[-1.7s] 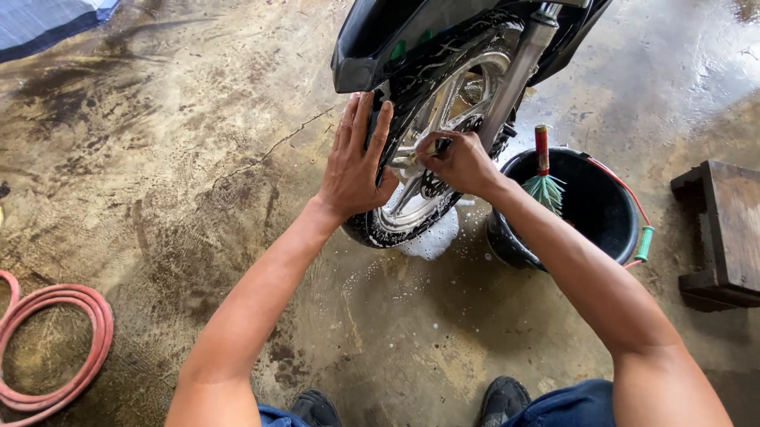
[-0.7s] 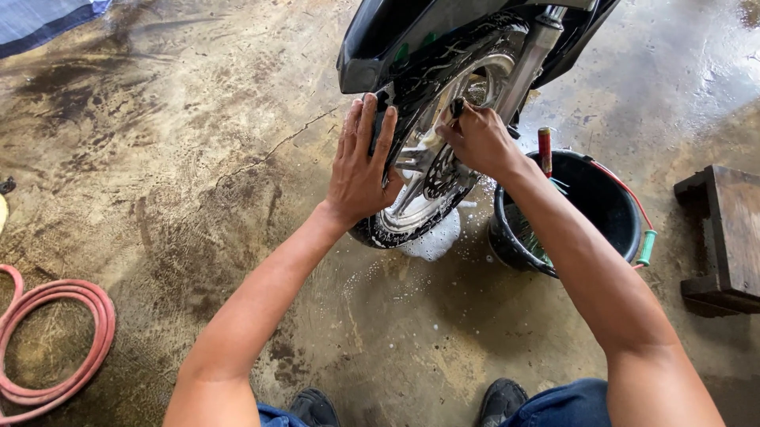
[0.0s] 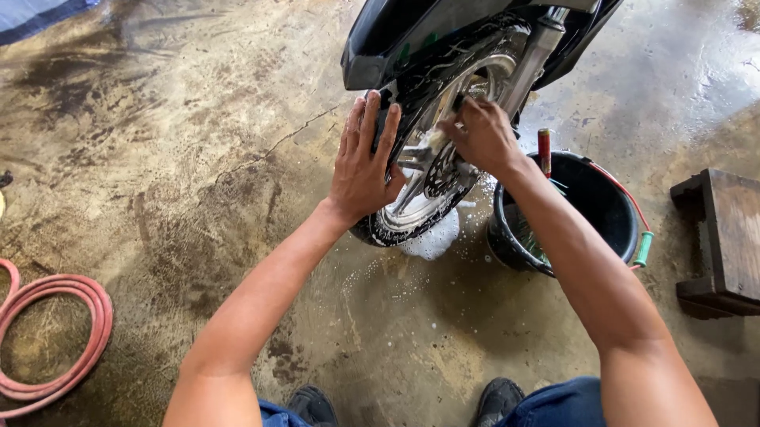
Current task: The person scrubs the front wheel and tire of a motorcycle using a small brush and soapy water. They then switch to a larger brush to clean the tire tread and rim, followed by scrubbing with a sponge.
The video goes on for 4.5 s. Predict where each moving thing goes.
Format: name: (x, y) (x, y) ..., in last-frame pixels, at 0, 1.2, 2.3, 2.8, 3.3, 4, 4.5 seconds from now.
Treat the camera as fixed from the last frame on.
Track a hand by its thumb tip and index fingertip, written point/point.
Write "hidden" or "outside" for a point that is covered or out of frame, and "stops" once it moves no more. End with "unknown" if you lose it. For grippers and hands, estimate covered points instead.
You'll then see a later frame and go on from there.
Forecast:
small wooden paintbrush with black tip: (460, 119) (456, 132) (519, 76) (502, 90) (470, 104) (442, 132) (450, 114)
right hand: (438, 125)/(451, 124) (447, 130)/(461, 134) (503, 94)/(495, 76) (487, 90)/(483, 88) (463, 116)/(470, 126) (440, 140)/(451, 144) (443, 116)/(450, 115)

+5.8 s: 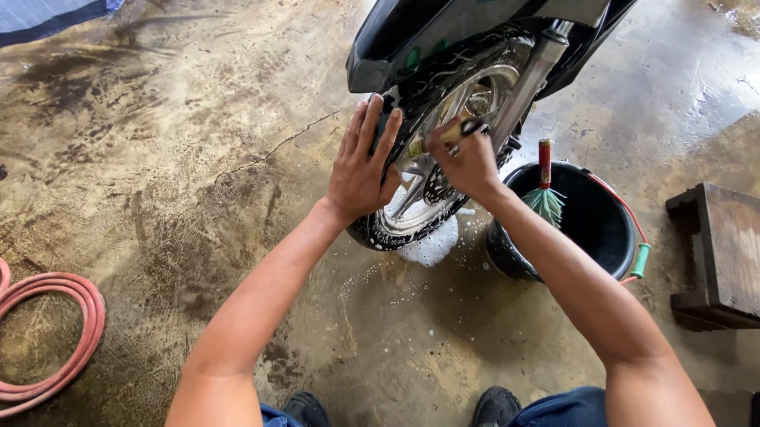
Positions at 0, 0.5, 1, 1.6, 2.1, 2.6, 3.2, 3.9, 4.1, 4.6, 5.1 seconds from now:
small wooden paintbrush with black tip: (444, 136) (434, 151) (437, 146) (432, 151) (429, 154) (436, 143) (426, 156) (472, 118) (504, 96) (484, 115) (500, 99)
left hand: (393, 158)/(401, 109) (388, 157)/(395, 108) (391, 159)/(395, 111) (388, 160)/(392, 111) (387, 161)/(390, 112) (387, 170)/(368, 130) (389, 225)/(329, 206) (408, 151)/(380, 92) (416, 144)/(379, 90) (408, 147)/(381, 93) (404, 156)/(386, 97)
right hand: (426, 140)/(431, 134) (423, 150)/(428, 143) (414, 147)/(430, 145) (414, 154)/(426, 154) (413, 158)/(419, 150) (416, 143)/(432, 141) (409, 155)/(425, 153) (456, 119)/(465, 133) (471, 103)/(470, 101) (470, 109)/(467, 110) (474, 100)/(477, 94)

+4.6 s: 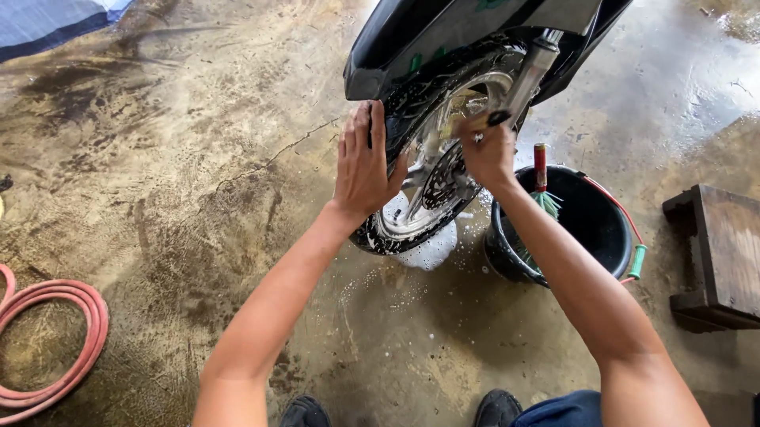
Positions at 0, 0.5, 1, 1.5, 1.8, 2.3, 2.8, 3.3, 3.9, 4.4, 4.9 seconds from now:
small wooden paintbrush with black tip: (479, 123) (493, 109) (471, 119) (439, 149) (442, 136) (455, 128) (457, 135) (501, 108) (473, 123) (466, 126) (456, 123)
left hand: (405, 155)/(378, 102) (400, 163)/(383, 106) (396, 159)/(380, 103) (396, 160)/(381, 103) (396, 161)/(381, 106) (394, 159)/(381, 106) (394, 158)/(381, 103) (392, 156)/(381, 102) (393, 142)/(373, 95) (387, 141)/(368, 94) (377, 135)/(358, 90)
right hand: (465, 118)/(462, 119) (469, 109)/(471, 104) (453, 128)/(459, 129) (438, 149)/(445, 148) (432, 139)/(435, 134) (441, 129)/(444, 121) (452, 133)/(455, 129) (475, 104)/(473, 105) (460, 126)/(463, 119) (451, 123)/(455, 124) (450, 123)/(450, 117)

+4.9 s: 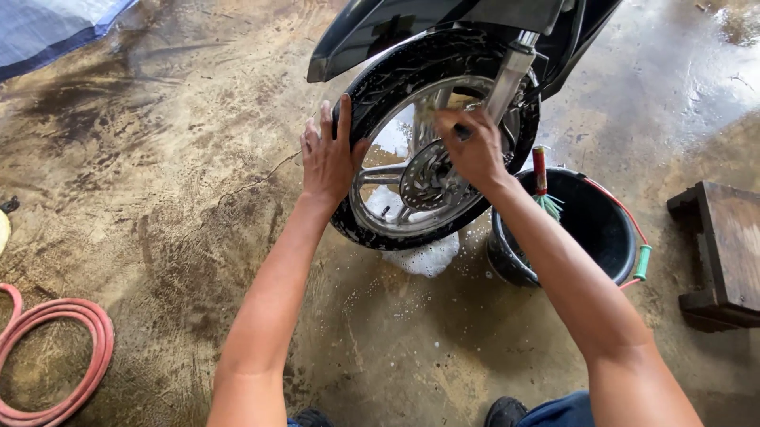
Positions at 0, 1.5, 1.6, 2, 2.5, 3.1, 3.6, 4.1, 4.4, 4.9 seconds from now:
small wooden paintbrush with black tip: (445, 123) (461, 121) (435, 139) (420, 143) (404, 157) (395, 186) (388, 199) (403, 180) (396, 178) (390, 188)
left hand: (367, 140)/(345, 96) (362, 139)/(360, 91) (358, 142)/(354, 93) (351, 158)/(347, 104) (349, 189)/(343, 121) (355, 198)/(344, 132) stops
right hand: (439, 124)/(439, 118) (462, 136)/(453, 114) (433, 125)/(437, 118) (420, 133)/(422, 127) (389, 159)/(390, 152) (388, 187)/(388, 177) (384, 198)/(384, 185) (396, 180)/(394, 170) (391, 179)/(387, 172) (382, 194)/(380, 188)

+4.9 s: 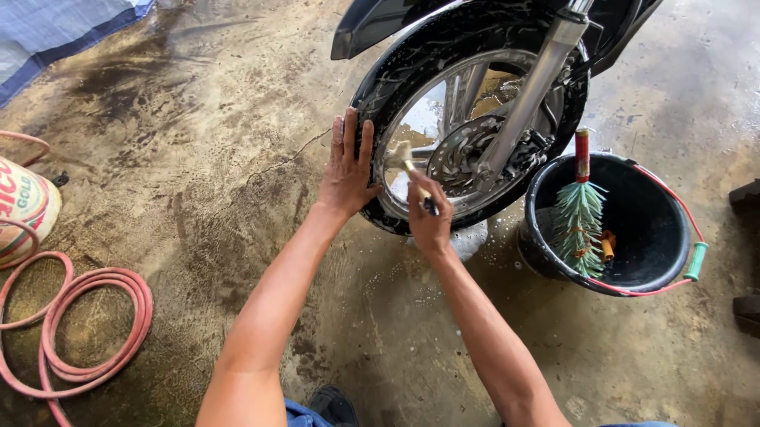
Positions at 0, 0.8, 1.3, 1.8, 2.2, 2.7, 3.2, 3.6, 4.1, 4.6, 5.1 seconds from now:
small wooden paintbrush with black tip: (416, 179) (415, 200) (424, 233) (426, 220) (427, 218) (430, 218) (434, 220) (443, 219) (430, 229) (430, 229) (461, 225)
motorcycle front wheel: (468, 121) (467, 127) (466, 127) (464, 127) (460, 126) (456, 130) (458, 129) (456, 126) stops
left hand: (378, 187)/(367, 120) (381, 184)/(371, 121) (387, 194)/(386, 157) (376, 237)/(390, 211) (376, 240)/(393, 212) (383, 229)/(395, 204) (387, 230)/(401, 206) (394, 229)/(401, 207) (395, 233)/(402, 209) (391, 237)/(402, 209) (398, 232)/(402, 204)
right hand: (407, 186)/(405, 179) (409, 193)/(406, 180) (420, 237)/(417, 228) (429, 218)/(425, 210) (422, 221)/(418, 215) (428, 220)/(425, 212) (433, 220)/(432, 211) (441, 221)/(439, 208) (426, 229)/(425, 217) (426, 228)/(422, 218) (450, 218)/(451, 207)

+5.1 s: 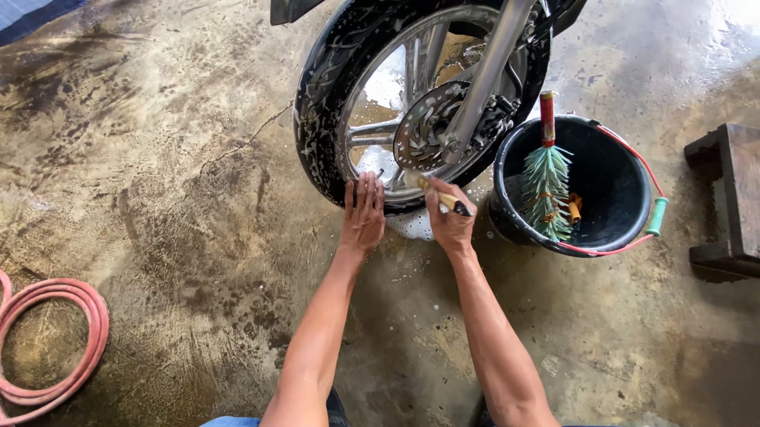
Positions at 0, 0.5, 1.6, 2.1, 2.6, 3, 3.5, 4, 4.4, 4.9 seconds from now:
small wooden paintbrush with black tip: (442, 196) (451, 165) (452, 167) (460, 169) (474, 151) (457, 156) (476, 154) (449, 174) (448, 166) (445, 180)
motorcycle front wheel: (424, 96) (424, 96) (434, 101) (432, 113) (426, 99) (442, 101) (433, 100) (430, 95) (424, 94) (422, 95)
left hand: (378, 210)/(380, 181) (406, 140)/(407, 129) (412, 124)/(416, 130) (416, 122)/(415, 132) (387, 145)/(387, 146) (364, 98)/(376, 54) (357, 97)/(370, 58) (356, 119)/(358, 84) (360, 189)/(364, 139) (367, 139)/(373, 119)
right hand: (430, 191)/(430, 178) (444, 159)/(446, 143) (442, 155)/(438, 144) (445, 162)/(442, 150) (461, 139)/(463, 120) (441, 152)/(441, 136) (457, 151)/(457, 137) (438, 162)/(436, 146) (437, 158)/(437, 143) (437, 172)/(435, 157)

